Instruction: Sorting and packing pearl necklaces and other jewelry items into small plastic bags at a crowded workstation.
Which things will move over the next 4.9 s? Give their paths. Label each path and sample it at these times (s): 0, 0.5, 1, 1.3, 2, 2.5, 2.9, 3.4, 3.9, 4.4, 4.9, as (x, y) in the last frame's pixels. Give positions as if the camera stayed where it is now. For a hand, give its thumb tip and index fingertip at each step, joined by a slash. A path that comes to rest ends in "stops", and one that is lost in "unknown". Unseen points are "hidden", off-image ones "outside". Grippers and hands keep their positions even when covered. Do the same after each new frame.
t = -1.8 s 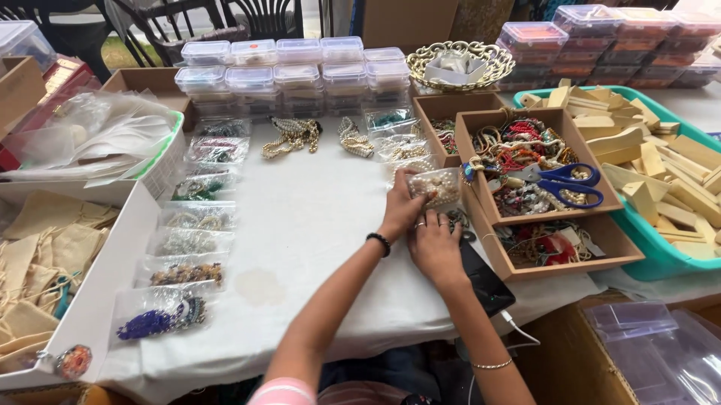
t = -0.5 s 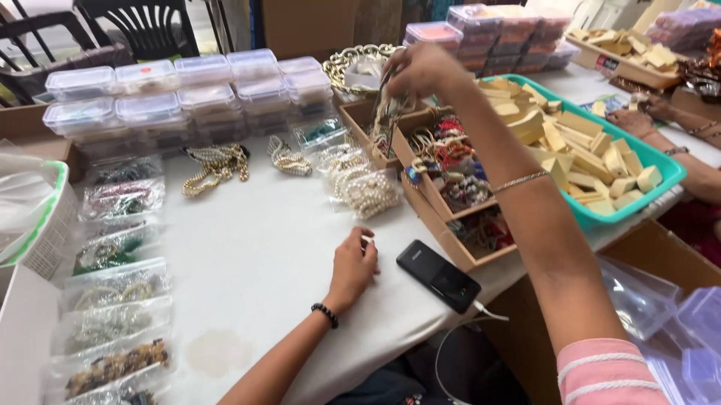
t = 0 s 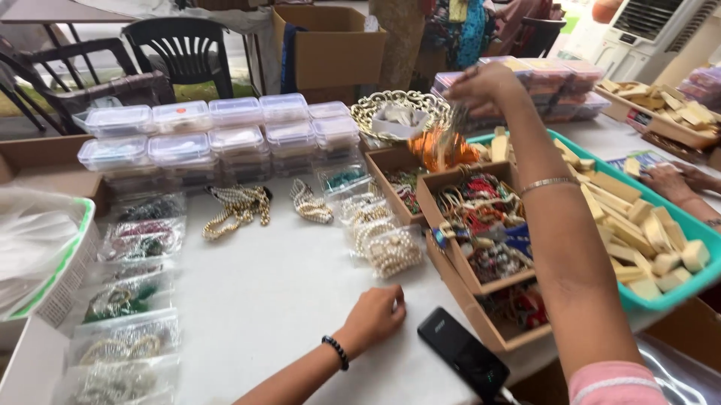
tangled bunch of bead strings: (453, 135) (426, 202) (402, 184) hidden hidden hidden hidden hidden hidden hidden hidden
shiny orange garland: (439, 149) (424, 181) (420, 163) (417, 150) stops
bunch of golden pearl necklaces: (238, 209) (238, 209) (231, 202) (240, 215) (229, 228) (214, 239) (235, 241) stops
multi-strand white pearl necklace: (310, 202) (310, 202) (310, 202) (310, 202) (281, 194) (289, 210) (294, 213) (296, 234) (283, 251) (294, 256) (315, 247)
left hand: (399, 300)/(397, 298) (283, 262)/(270, 262) (271, 209)/(258, 189) (273, 228)/(263, 207) (251, 232)/(254, 213) (283, 228)/(272, 216) (259, 247)/(244, 261) (272, 233)/(296, 246) (233, 226)/(269, 218) (292, 241)/(317, 245) (319, 280)/(329, 275)
right hand: (446, 94)/(456, 91) (440, 195)/(432, 196) (384, 169)/(381, 163) (353, 193)/(350, 189) (288, 217)/(279, 206) (310, 200)/(301, 198) (303, 230)/(297, 212) (311, 217)/(298, 211) (300, 235)/(303, 251) (326, 208)/(296, 231) (312, 230)/(306, 222)

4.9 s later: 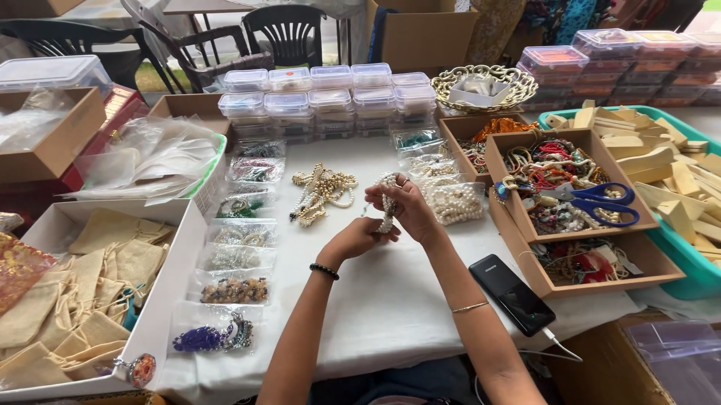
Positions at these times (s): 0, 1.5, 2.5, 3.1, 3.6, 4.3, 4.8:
left hand: (388, 238)/(398, 235) (391, 249)/(407, 233) (397, 222)/(401, 218) (370, 201)/(375, 208) (377, 203)/(387, 204) (374, 196)/(400, 203) (392, 221)/(398, 215)
right hand: (387, 185)/(382, 179) (413, 180)/(403, 143) (430, 163)/(396, 152) (434, 157)/(388, 147) (434, 155)/(380, 151) (416, 161)/(388, 150) (419, 159)/(391, 143)

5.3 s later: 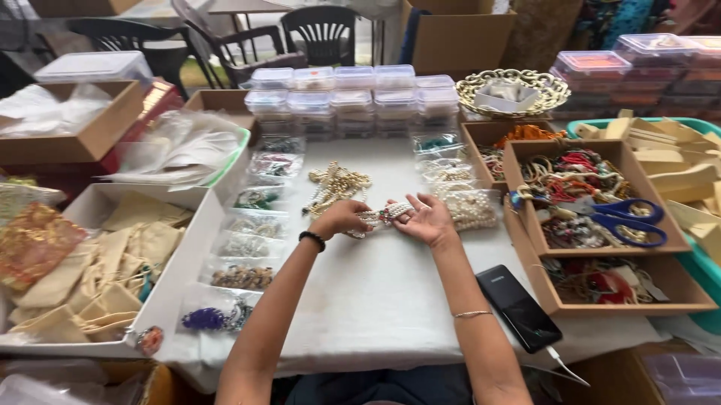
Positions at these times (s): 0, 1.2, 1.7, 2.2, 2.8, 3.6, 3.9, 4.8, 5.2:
small clear plastic bag: hidden hidden hidden hidden hidden (183, 127) (234, 89) (395, 187) (383, 191)
left hand: (372, 229)/(371, 219) (76, 231)/(45, 212) (148, 167)/(136, 147) (181, 137)/(178, 147) (193, 104)/(187, 104) (181, 125)/(176, 128) (233, 101)/(244, 96) (397, 234)/(394, 217) (395, 215)/(382, 214)
right hand: (419, 193)/(404, 192) (415, 200)/(415, 196) (418, 206)/(417, 200) (408, 194)/(413, 194) (397, 195)/(404, 183) (383, 209)/(384, 188) (386, 198)/(390, 183) (401, 196)/(405, 199) (405, 194)/(404, 173)

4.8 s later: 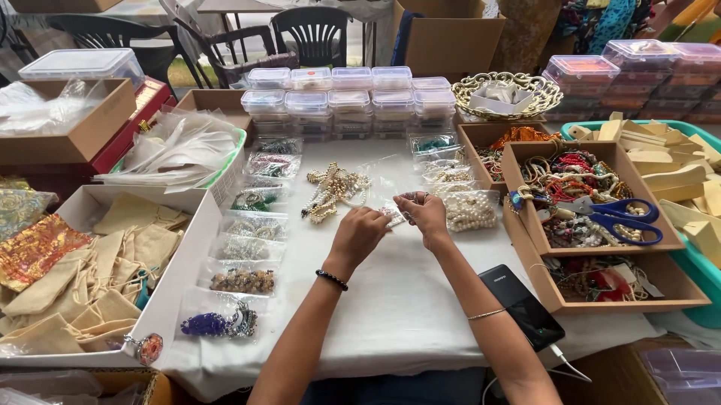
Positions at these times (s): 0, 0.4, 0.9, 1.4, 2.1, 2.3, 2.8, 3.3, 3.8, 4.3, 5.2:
multi-strand white pearl necklace: (392, 216) (392, 216) (392, 216) (392, 216) (392, 216) (392, 216) (392, 216) (392, 216) (365, 218) (329, 189) (247, 178)
small clear plastic bag: (390, 189) (378, 193) (364, 196) (360, 170) (399, 186) (400, 178) (371, 190) (298, 185) (300, 191) (311, 191) (314, 187)
left hand: (393, 236)/(390, 219) (391, 217)/(378, 217) (378, 201)/(372, 193) (373, 194)/(370, 193) (410, 223)/(417, 213) (427, 236)/(427, 211) (367, 198)/(349, 173) (290, 179)/(268, 169) (281, 178)/(292, 168) (279, 187)/(303, 176) (274, 189)/(305, 187)
right hand: (396, 198)/(400, 201) (401, 196)/(399, 175) (386, 209)/(389, 210) (371, 224)/(368, 213) (382, 208)/(376, 186) (386, 203)/(384, 184) (367, 214)/(358, 184) (401, 204)/(383, 200) (396, 209)/(397, 195) (390, 147)/(387, 131) (306, 123)/(308, 108)

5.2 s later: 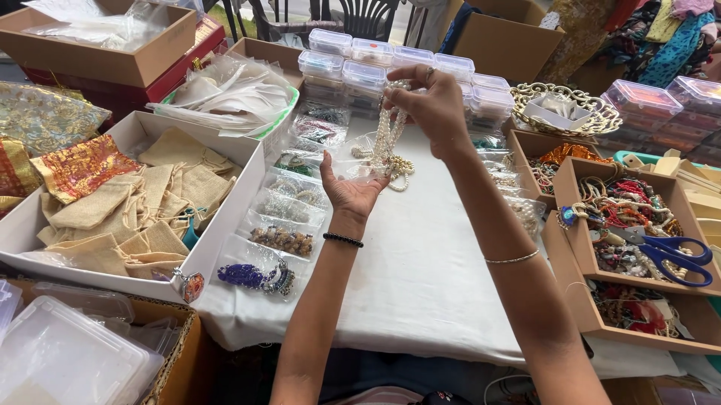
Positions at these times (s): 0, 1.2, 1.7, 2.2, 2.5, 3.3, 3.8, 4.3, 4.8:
multi-strand white pearl necklace: (389, 129) (362, 166) (362, 176) (378, 181) (370, 178) (372, 181) (377, 185) (376, 173) (385, 158)
small clear plastic bag: (360, 161) (353, 157) (352, 162) (361, 172) (358, 171) (357, 169) (364, 165) (368, 166) (373, 148)
left hand: (326, 154)/(348, 160) (318, 158)/(349, 145) (320, 151)/(345, 144) (325, 163)/(377, 141) (322, 164)/(370, 139) (329, 162)/(362, 137) (341, 162)/(379, 133) (348, 164)/(373, 155) (327, 147)/(369, 124)
right hand: (386, 92)/(388, 77) (376, 158)/(380, 140) (395, 155)/(401, 148) (405, 186)/(419, 178) (390, 208)/(383, 191) (384, 197)/(392, 192) (382, 202)/(382, 187) (376, 197)/(376, 182) (360, 216)/(372, 174)

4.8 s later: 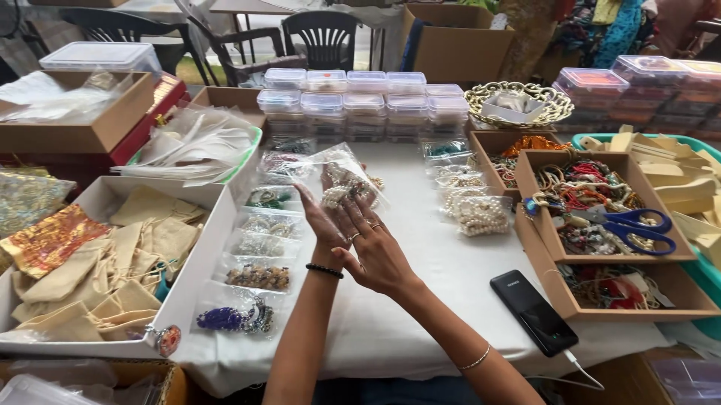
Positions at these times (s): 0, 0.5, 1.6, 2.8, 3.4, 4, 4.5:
multi-strand white pearl necklace: (346, 191) (331, 188) (404, 238) (403, 239) (400, 234) (398, 230) (391, 232)
small clear plastic bag: (337, 181) (329, 189) (405, 236) (411, 239) (409, 235) (405, 232) (398, 234)
left hand: (294, 187)/(330, 159) (300, 188)/(335, 162) (369, 204)/(363, 210) (407, 270)/(413, 263) (405, 266)/(408, 257) (403, 267)/(405, 258) (399, 262)/(402, 254)
right hand: (333, 249)/(340, 206) (331, 240)/(344, 200) (375, 266)/(394, 242) (415, 269)/(408, 255) (403, 258)/(401, 227) (400, 266)/(400, 236) (396, 255)/(392, 227)

